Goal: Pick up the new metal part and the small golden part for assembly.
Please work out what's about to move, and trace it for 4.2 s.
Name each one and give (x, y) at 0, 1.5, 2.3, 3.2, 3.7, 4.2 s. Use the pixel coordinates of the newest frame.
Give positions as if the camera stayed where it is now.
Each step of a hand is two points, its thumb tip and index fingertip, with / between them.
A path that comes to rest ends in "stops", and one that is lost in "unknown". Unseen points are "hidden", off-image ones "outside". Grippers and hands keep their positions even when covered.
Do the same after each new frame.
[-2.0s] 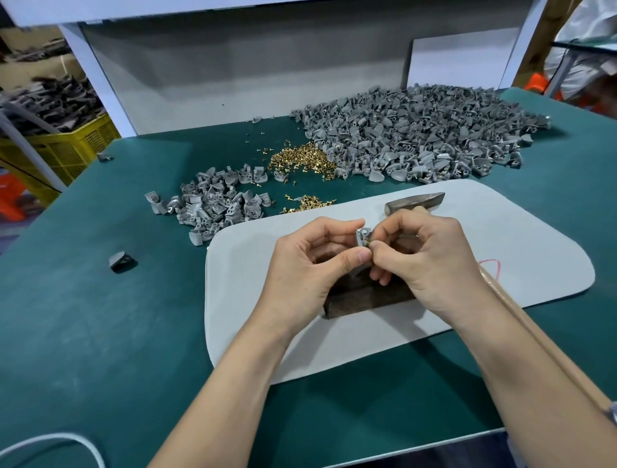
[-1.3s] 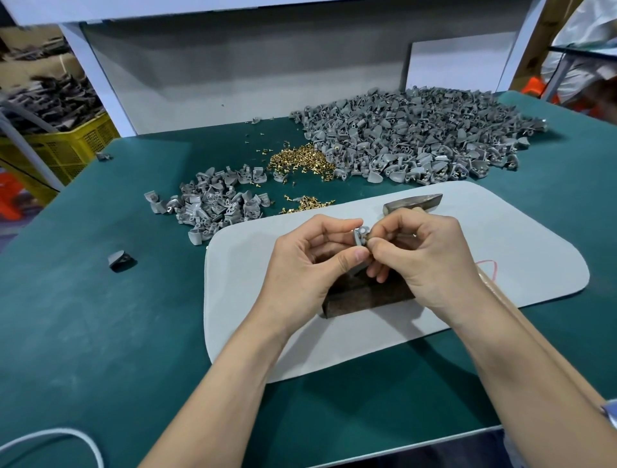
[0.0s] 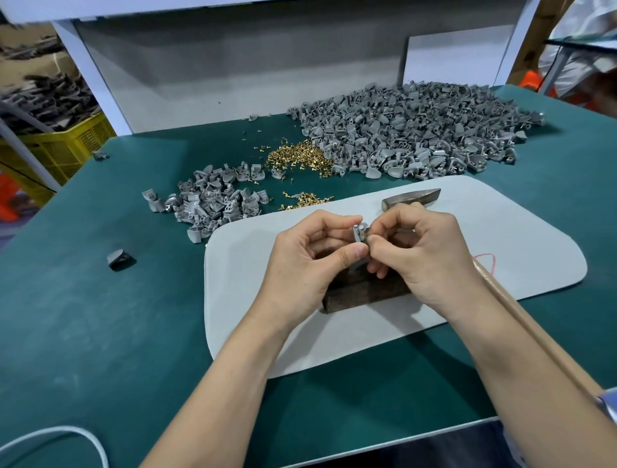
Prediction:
small grey metal clip: (360, 233) (354, 224) (349, 241) (350, 229) (357, 229) (359, 232)
left hand: (365, 253)/(364, 226) (354, 231)/(358, 211) (347, 232)/(365, 224) (345, 234)/(365, 217) (360, 246)/(368, 214) (369, 250)/(372, 221)
right hand: (363, 239)/(370, 240) (348, 244)/(358, 236) (346, 258)/(360, 247) (367, 243)/(369, 238) (365, 231)/(368, 232) (367, 237)/(366, 242)

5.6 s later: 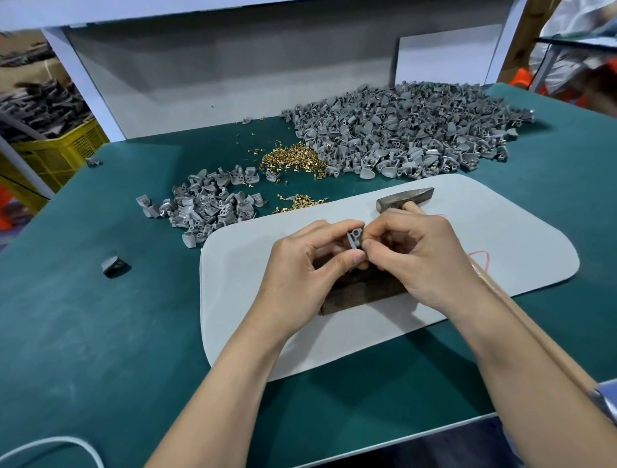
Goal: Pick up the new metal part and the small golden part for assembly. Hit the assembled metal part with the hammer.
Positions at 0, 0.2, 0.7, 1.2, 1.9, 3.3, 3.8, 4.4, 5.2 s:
small grey metal clip: (355, 237) (356, 240) (359, 228) (359, 228) (357, 226) (357, 229) (351, 250) stops
hammer with wooden handle: (491, 287) (491, 287) (491, 287) (491, 287) (491, 287) (491, 287) (474, 282) (524, 252) (516, 286)
left hand: (360, 252)/(368, 222) (359, 252)/(365, 224) (368, 238)/(366, 202) (373, 239)/(369, 201) (363, 237)/(358, 191) (363, 244)/(365, 209) (349, 249)/(345, 246) (342, 249)/(344, 248) (340, 250)/(344, 250)
right hand: (361, 241)/(362, 252) (361, 243)/(362, 256) (374, 227)/(364, 240) (371, 228)/(366, 239) (363, 235)/(367, 233) (369, 231)/(363, 230) (430, 252)/(453, 246) (414, 168)/(416, 184) (372, 183)/(390, 226)

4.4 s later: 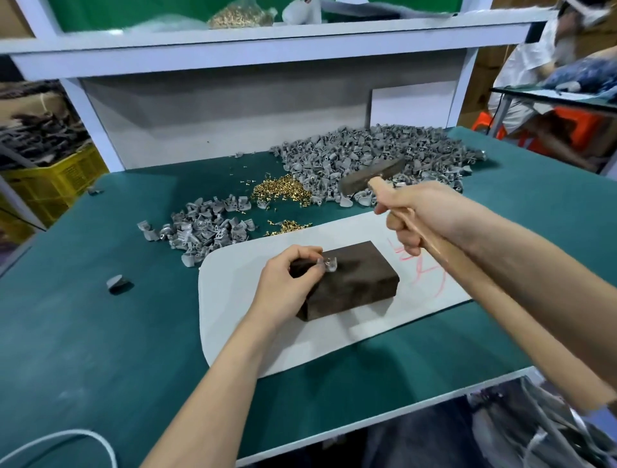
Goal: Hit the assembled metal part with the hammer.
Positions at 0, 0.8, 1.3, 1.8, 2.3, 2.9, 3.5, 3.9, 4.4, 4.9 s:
small grey metal clip: (330, 264) (331, 264) (331, 263) (331, 265) (331, 264) (333, 260) (331, 260) (317, 247) (325, 242) (327, 260)
hammer with wooden handle: (453, 261) (442, 283) (440, 289) (448, 277) (441, 279) (437, 269) (430, 274) stops
left hand: (322, 265)/(324, 264) (321, 266)/(324, 266) (319, 268)/(325, 267) (322, 266)/(325, 265) (320, 265)/(325, 264) (325, 264)/(327, 265) (324, 263)/(324, 265) (311, 254)/(315, 246) (309, 249)/(316, 246) (317, 255)/(324, 251)
right hand: (376, 199)/(378, 211) (343, 210)/(358, 244) (340, 220)/(356, 253) (343, 203)/(365, 238) (340, 212)/(359, 240) (377, 203)/(381, 227) (378, 215)/(380, 234) stops

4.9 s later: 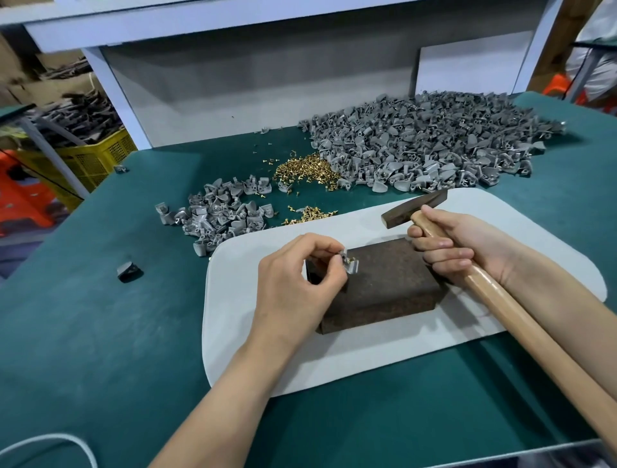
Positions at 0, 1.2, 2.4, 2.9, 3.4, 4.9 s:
hammer with wooden handle: (481, 284) (464, 337) (455, 345) (456, 340) (474, 317) (485, 292)
left hand: (336, 256)/(345, 252) (341, 258)/(341, 254) (349, 267)/(343, 254) (348, 262)/(341, 256) (350, 262)/(342, 254) (342, 260)/(345, 252)
right hand: (415, 207)/(418, 232) (372, 242)/(385, 283) (368, 236)/(383, 282) (368, 232)/(385, 278) (383, 210)/(397, 255) (346, 256)/(352, 266)

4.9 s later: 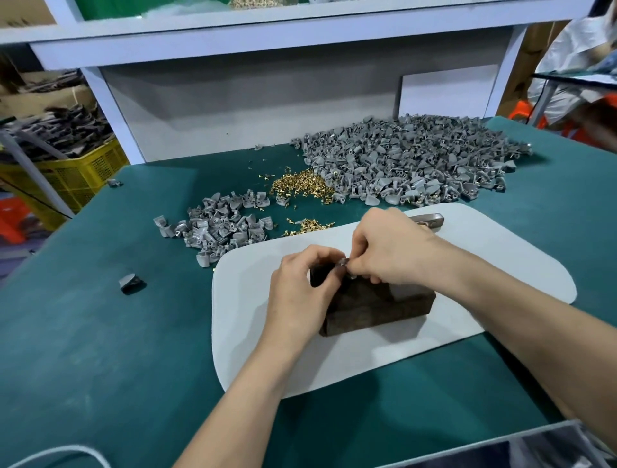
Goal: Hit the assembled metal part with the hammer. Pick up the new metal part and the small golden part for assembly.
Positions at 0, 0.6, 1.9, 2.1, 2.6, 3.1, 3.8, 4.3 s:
small grey metal clip: (347, 267) hidden (351, 274) (352, 275) (345, 262) (360, 212) hidden hidden
left hand: (345, 266)/(348, 259) (339, 274)/(341, 269) (341, 271)/(342, 268) (342, 270)/(344, 270) (339, 266)/(343, 266) (336, 260)/(342, 251) (281, 214)/(285, 198) (286, 213)/(292, 212)
right hand: (349, 263)/(355, 271) (343, 265)/(348, 262) (348, 262)/(354, 265) (350, 264)/(354, 265) (341, 266)/(348, 256) (359, 226)/(367, 210) (384, 240)/(381, 234) (382, 236)/(380, 233)

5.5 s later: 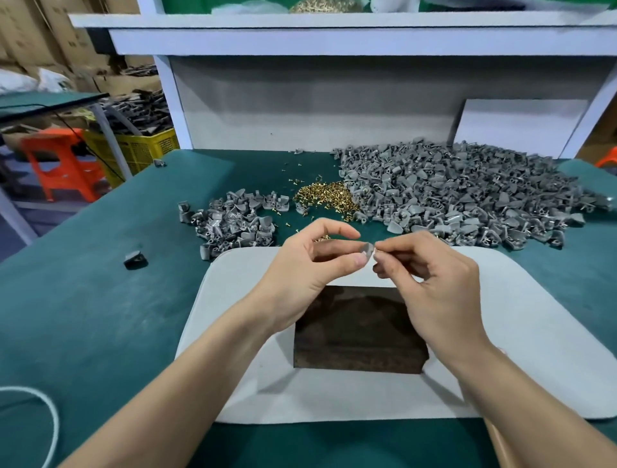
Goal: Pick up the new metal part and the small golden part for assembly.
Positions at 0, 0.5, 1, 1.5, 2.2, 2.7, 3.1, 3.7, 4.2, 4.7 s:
small grey metal clip: (368, 251) (368, 260) (370, 265) (364, 251) (369, 252) (373, 254) (372, 256) (373, 260) stops
left hand: (370, 262)/(362, 239) (367, 269)/(369, 256) (360, 265)/(373, 260) (363, 265)/(367, 240) (370, 265)/(372, 241) (371, 270)/(375, 247) (368, 272)/(372, 250) (371, 273)/(373, 254) stops
right hand: (375, 252)/(377, 247) (380, 252)/(374, 246) (380, 253)/(380, 250) (367, 265)/(372, 263) (373, 260)/(372, 261) (375, 260)/(376, 263) (374, 261)/(374, 264) (374, 265)/(376, 266) stops

